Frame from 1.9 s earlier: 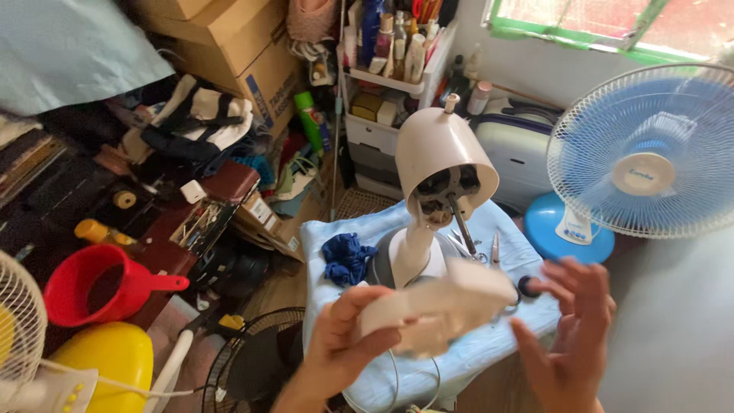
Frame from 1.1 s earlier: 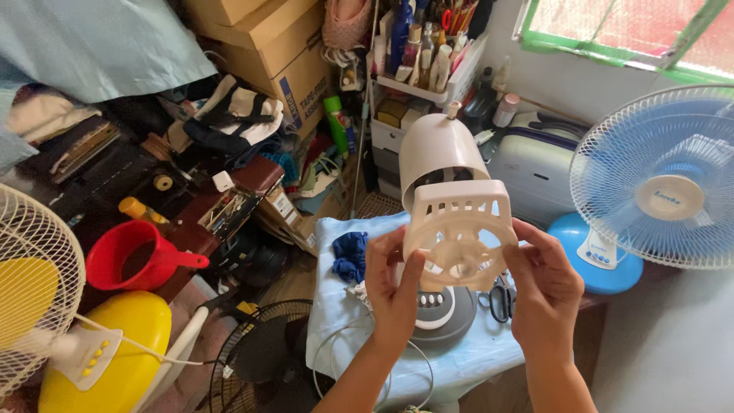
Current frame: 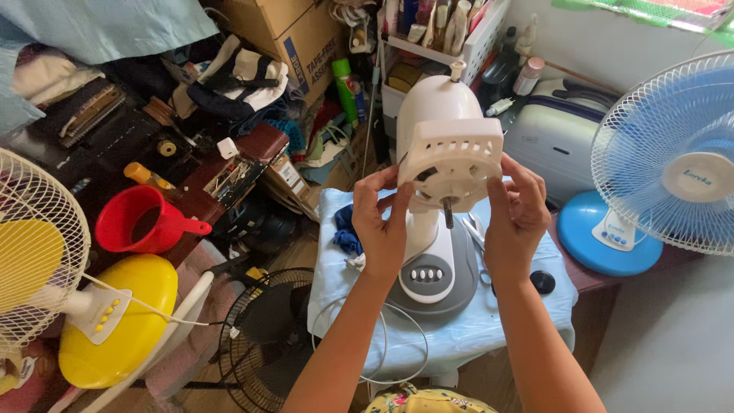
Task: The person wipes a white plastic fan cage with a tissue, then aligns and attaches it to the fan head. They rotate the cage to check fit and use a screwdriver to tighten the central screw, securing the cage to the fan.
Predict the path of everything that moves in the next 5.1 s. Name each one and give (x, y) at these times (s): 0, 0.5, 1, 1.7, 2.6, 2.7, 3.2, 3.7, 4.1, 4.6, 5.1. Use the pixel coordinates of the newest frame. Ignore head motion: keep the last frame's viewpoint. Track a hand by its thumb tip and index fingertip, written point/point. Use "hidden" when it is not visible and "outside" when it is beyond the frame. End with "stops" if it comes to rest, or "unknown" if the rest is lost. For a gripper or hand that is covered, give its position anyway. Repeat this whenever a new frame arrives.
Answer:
white plastic vented motor cover: (451, 166) (451, 159) (452, 158) (448, 156) (462, 165) (460, 166) (464, 164) (470, 161) (467, 161) (462, 164) (456, 163)
white desk fan body with grey base: (423, 227) (423, 227) (423, 227) (423, 227) (419, 204) (416, 203) (417, 204) (405, 200) (400, 200) (396, 201) (403, 200)
left hand: (408, 187)/(397, 170) (417, 198)/(401, 171) (416, 195)/(386, 158) (411, 176)/(402, 138) (466, 86)/(484, 88) (462, 87)/(481, 86) (456, 85)/(471, 91) (420, 169)/(416, 84) (411, 180)/(395, 87) (414, 175)/(400, 91) (420, 154)/(419, 84)
right hand: (491, 182)/(501, 160) (490, 176)/(492, 157) (471, 189)/(478, 163) (460, 194)/(510, 166) (412, 198)/(509, 175) (413, 198)/(500, 172) (417, 201)/(507, 171) (432, 196)/(512, 162) (429, 204)/(506, 162) (417, 194)/(498, 165) (422, 221)/(558, 193)

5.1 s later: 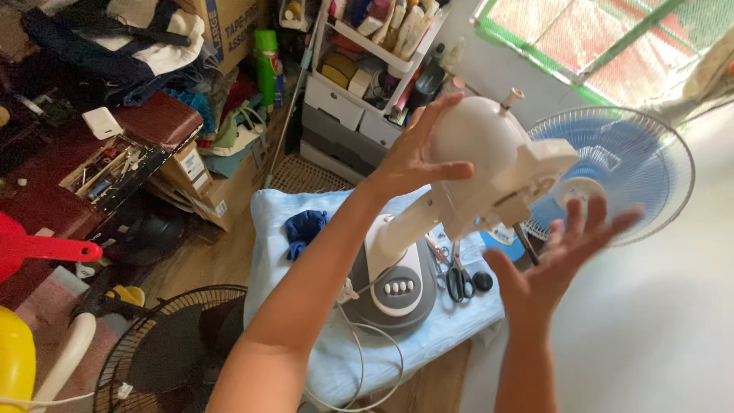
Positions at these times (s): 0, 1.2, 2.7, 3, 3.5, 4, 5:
white plastic vented motor cover: (518, 186) (520, 172) (540, 163) (546, 164) (563, 167) (555, 160) (563, 169)
white desk fan body with grey base: (415, 220) (403, 219) (519, 213) (519, 218) (531, 225) (555, 220) (578, 237)
left hand: (470, 172)/(458, 94) (489, 163)/(439, 84) (522, 187)/(480, 86) (518, 199)/(483, 94) (544, 172)/(500, 100) (551, 149)/(531, 113) (570, 149)/(537, 117)
right hand: (489, 249)/(628, 222) (468, 191)/(583, 131) (565, 177)/(536, 159) (580, 166)/(531, 150) (638, 113)/(543, 77) (591, 94)/(511, 82) (581, 144)/(544, 127)

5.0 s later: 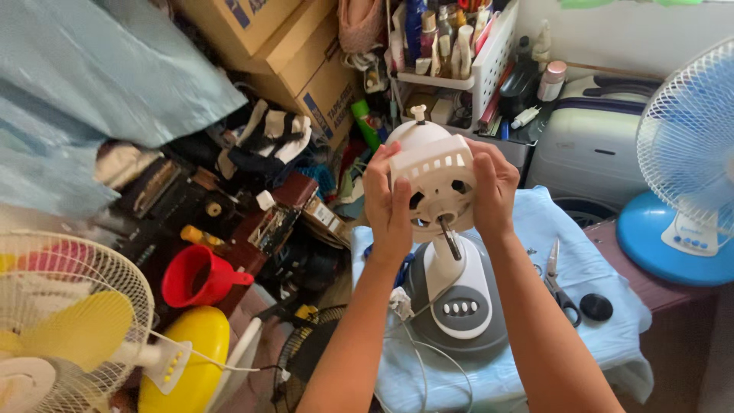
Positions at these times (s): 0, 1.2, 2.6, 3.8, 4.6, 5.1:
white plastic vented motor cover: (436, 189) hidden (411, 174) (415, 184) (426, 191) (427, 192)
white desk fan body with grey base: (447, 252) hidden (407, 236) (408, 246) (438, 257) (426, 256)
small metal screw: hidden hidden (511, 241) hidden (463, 210) (463, 211)
right hand: (478, 154)/(459, 141) (529, 273)/(530, 271) (513, 231)/(513, 230) (460, 212)/(465, 213) stops

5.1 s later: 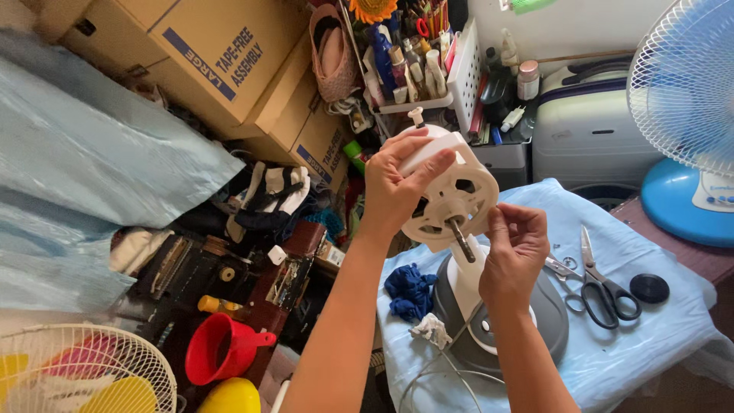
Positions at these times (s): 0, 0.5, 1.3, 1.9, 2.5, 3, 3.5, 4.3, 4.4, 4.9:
white plastic vented motor cover: (451, 197) (442, 191) (443, 185) (433, 180) (434, 182) (430, 186) (422, 187) (414, 179) (409, 174) (424, 167)
white desk fan body with grey base: (468, 264) (469, 251) (455, 251) (434, 249) (426, 253) (415, 260) (406, 260) (405, 253) (404, 249) (433, 241)
small metal screw: (493, 209) (494, 208) (496, 199) (487, 198) hidden hidden hidden hidden hidden (459, 216)
left hand: (445, 158)/(437, 143) (437, 153)/(435, 141) (440, 139)/(434, 130) (436, 133)/(432, 124) (442, 140)/(436, 130) (436, 140)/(425, 136) (428, 141)/(420, 127) (415, 129)/(411, 117) (410, 124)/(408, 115) (421, 110)/(416, 109)
right hand: (494, 212)/(500, 213) (494, 213)/(502, 214) (498, 204)/(505, 204) (496, 201)/(507, 202) (494, 196)/(503, 200) (495, 199)/(505, 201) (491, 205)/(502, 209) (471, 214)/(481, 213) (468, 218)/(477, 213) (465, 223)/(473, 214)

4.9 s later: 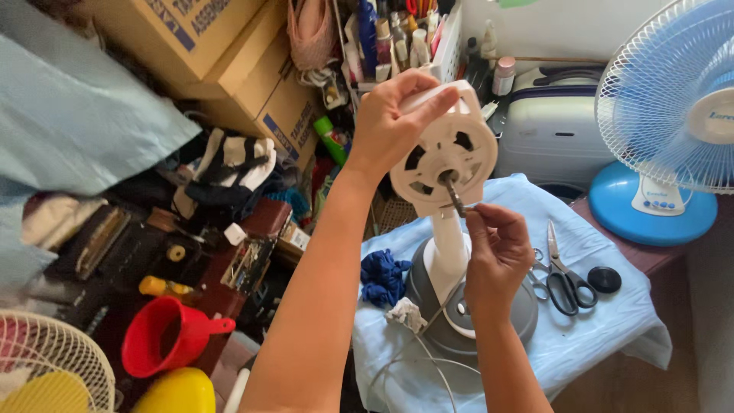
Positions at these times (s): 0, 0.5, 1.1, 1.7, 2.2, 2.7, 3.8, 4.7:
white plastic vented motor cover: (445, 155) (455, 137) (456, 136) (458, 130) stops
white desk fan body with grey base: (447, 232) (458, 222) (454, 218) (451, 212) (448, 207) (443, 207) (435, 208) (431, 208)
small metal screw: (467, 209) (481, 185) (469, 180) (466, 175) hidden hidden hidden hidden
left hand: (453, 93)/(442, 92) (465, 70)/(450, 81) (459, 77)/(439, 74) (437, 79)/(442, 74) (434, 72)/(443, 77) stops
right hand: (472, 216)/(482, 208) (484, 192)/(490, 185) (473, 186)/(477, 180) (470, 180)/(477, 173) (463, 173)/(471, 167) (454, 167)/(468, 159) (453, 164)/(466, 163) (450, 161)/(459, 159)

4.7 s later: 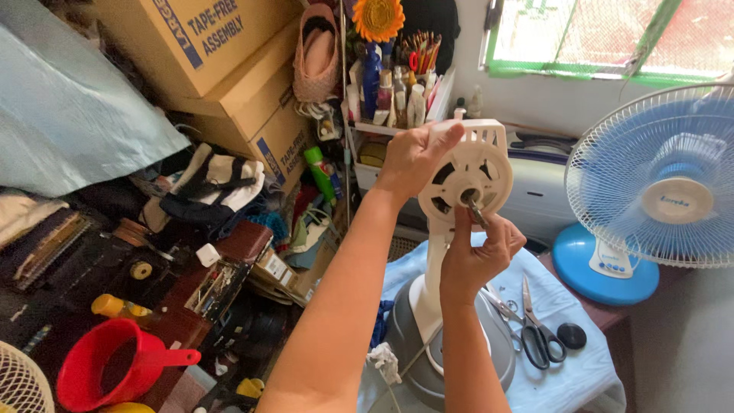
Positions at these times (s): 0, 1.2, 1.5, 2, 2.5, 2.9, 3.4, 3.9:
white desk fan body with grey base: (437, 252) (427, 252) stops
left hand: (458, 128)/(457, 137) (454, 127)/(445, 151) stops

